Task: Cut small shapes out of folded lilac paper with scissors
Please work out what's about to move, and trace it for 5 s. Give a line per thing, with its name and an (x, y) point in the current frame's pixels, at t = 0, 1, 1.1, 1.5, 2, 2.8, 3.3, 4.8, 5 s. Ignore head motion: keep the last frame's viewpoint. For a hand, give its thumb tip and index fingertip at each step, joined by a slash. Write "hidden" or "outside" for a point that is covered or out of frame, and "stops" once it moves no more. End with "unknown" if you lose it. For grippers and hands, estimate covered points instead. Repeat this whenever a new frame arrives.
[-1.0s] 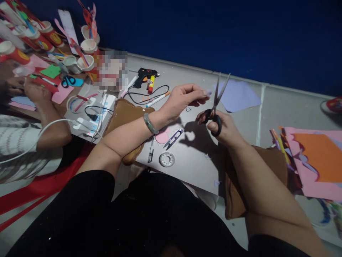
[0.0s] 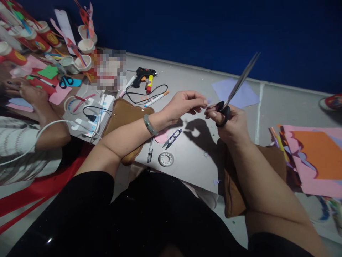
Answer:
large black-handled scissors: (231, 96) (228, 98) (230, 97) (239, 95) (233, 97) (231, 98) (230, 97) (209, 107) (208, 107)
small folded lilac paper piece: (207, 105) (210, 112) (209, 112) (211, 108) (211, 112) (210, 112) (209, 112) (208, 92) (208, 92)
left hand: (212, 100)/(204, 103) (211, 111)/(207, 112) (210, 111)/(207, 113) (217, 108)/(207, 110) (213, 116)/(205, 116) (212, 116)/(205, 116) (217, 116)/(204, 115) (215, 88)/(200, 99) (215, 88)/(201, 99)
right hand: (205, 114)/(209, 113) (202, 115)/(211, 114) (204, 114)/(212, 114) (213, 107)/(214, 111) (206, 112)/(213, 112) (204, 113)/(212, 113) (206, 112)/(213, 114) (194, 121)/(198, 124) (195, 121)/(199, 124)

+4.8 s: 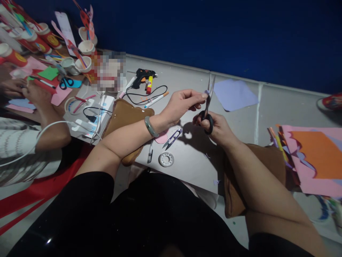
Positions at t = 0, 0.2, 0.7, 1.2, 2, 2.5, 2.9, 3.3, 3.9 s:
left hand: (214, 89)/(199, 100) (214, 89)/(200, 100) (215, 89)/(201, 100) (214, 90)/(201, 99) (213, 89)/(200, 99) (212, 88)/(199, 99) (209, 89)/(198, 98) (209, 89)/(198, 97) (206, 86)/(196, 95)

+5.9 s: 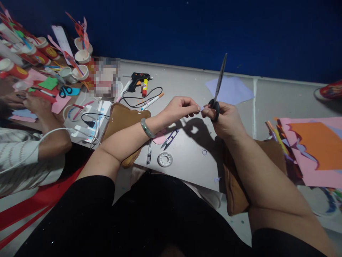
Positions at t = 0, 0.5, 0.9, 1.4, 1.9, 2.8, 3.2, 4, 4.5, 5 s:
large black-handled scissors: (217, 94) (204, 105) (202, 107) stops
small folded lilac paper piece: (201, 109) (195, 91) (195, 92) (194, 91) (193, 91) (192, 91) (193, 89) (195, 91) stops
left hand: (203, 109)/(198, 111) (201, 87)/(191, 97) (197, 88)/(189, 96) (198, 89)/(187, 96) (199, 88)/(187, 96) (195, 88)/(185, 95) (198, 86)/(188, 94) (198, 86)/(192, 94) stops
right hand: (197, 108)/(205, 113) (199, 117)/(197, 121) (198, 119)/(199, 124) (196, 121)/(199, 125) (200, 120)/(199, 125) unknown

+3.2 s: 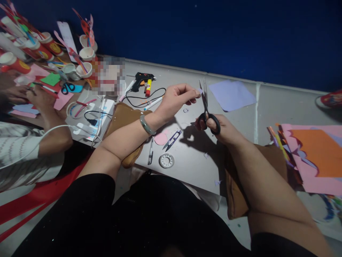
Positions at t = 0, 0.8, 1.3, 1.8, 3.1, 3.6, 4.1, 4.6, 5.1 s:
left hand: (204, 89)/(194, 96) (204, 89)/(197, 97) (205, 89)/(197, 96) (206, 89)/(197, 98) (206, 89)/(197, 97) (207, 91)/(198, 99) (204, 91)/(195, 99) (201, 95)/(191, 100) (199, 97)/(190, 100)

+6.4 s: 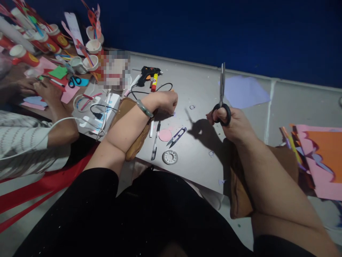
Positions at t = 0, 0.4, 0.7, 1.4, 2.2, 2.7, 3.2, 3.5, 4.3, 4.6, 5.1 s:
large black-handled scissors: (222, 101) (224, 99) (226, 98) (210, 104) (219, 103) (226, 94) (230, 91) (233, 94) (232, 102) (237, 103) (237, 103)
lilac paper sheet: (245, 92) (245, 92) (245, 92) (245, 92) (245, 92) (242, 86) (228, 89) (228, 88) (212, 107) (207, 101) (207, 100)
left hand: (170, 113)/(169, 112) (166, 110)/(168, 111) (165, 107)/(170, 109) (173, 115)/(180, 116) (185, 114)/(189, 113) (187, 117)/(191, 106) (190, 120)/(197, 107) (198, 115)/(202, 98) (193, 114)/(195, 114) (194, 112)/(196, 108) (179, 117)/(191, 103)
right hand: (216, 107)/(216, 120) (218, 106)/(216, 119) (219, 104)/(217, 117) (199, 110)/(213, 119) (222, 106)/(226, 103) (233, 101)/(232, 97) (226, 101)/(233, 100) (227, 104)/(240, 100) (233, 109)/(241, 106) (209, 113)/(212, 104) (209, 115)/(203, 117)

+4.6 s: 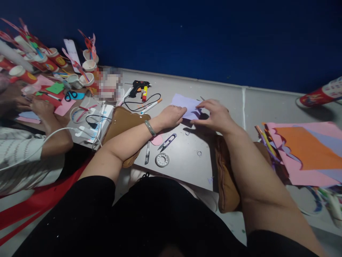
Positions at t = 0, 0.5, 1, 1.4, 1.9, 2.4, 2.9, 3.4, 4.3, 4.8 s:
left hand: (180, 117)/(183, 114) (168, 122)/(178, 110) (174, 116)/(176, 115) (177, 112)/(176, 114) (177, 112)/(175, 114) (176, 112)/(175, 115) (176, 113)/(174, 114) (181, 119)/(180, 121) (190, 134)/(190, 120) (192, 135)/(193, 118)
right hand: (193, 117)/(195, 110) (194, 119)/(189, 121) (193, 117)/(193, 119) (195, 117)/(196, 119) (195, 118)/(196, 119) (195, 118)/(196, 120) (195, 118)/(196, 120) (195, 119)/(196, 120) (198, 118)/(200, 122) (205, 119)/(197, 115)

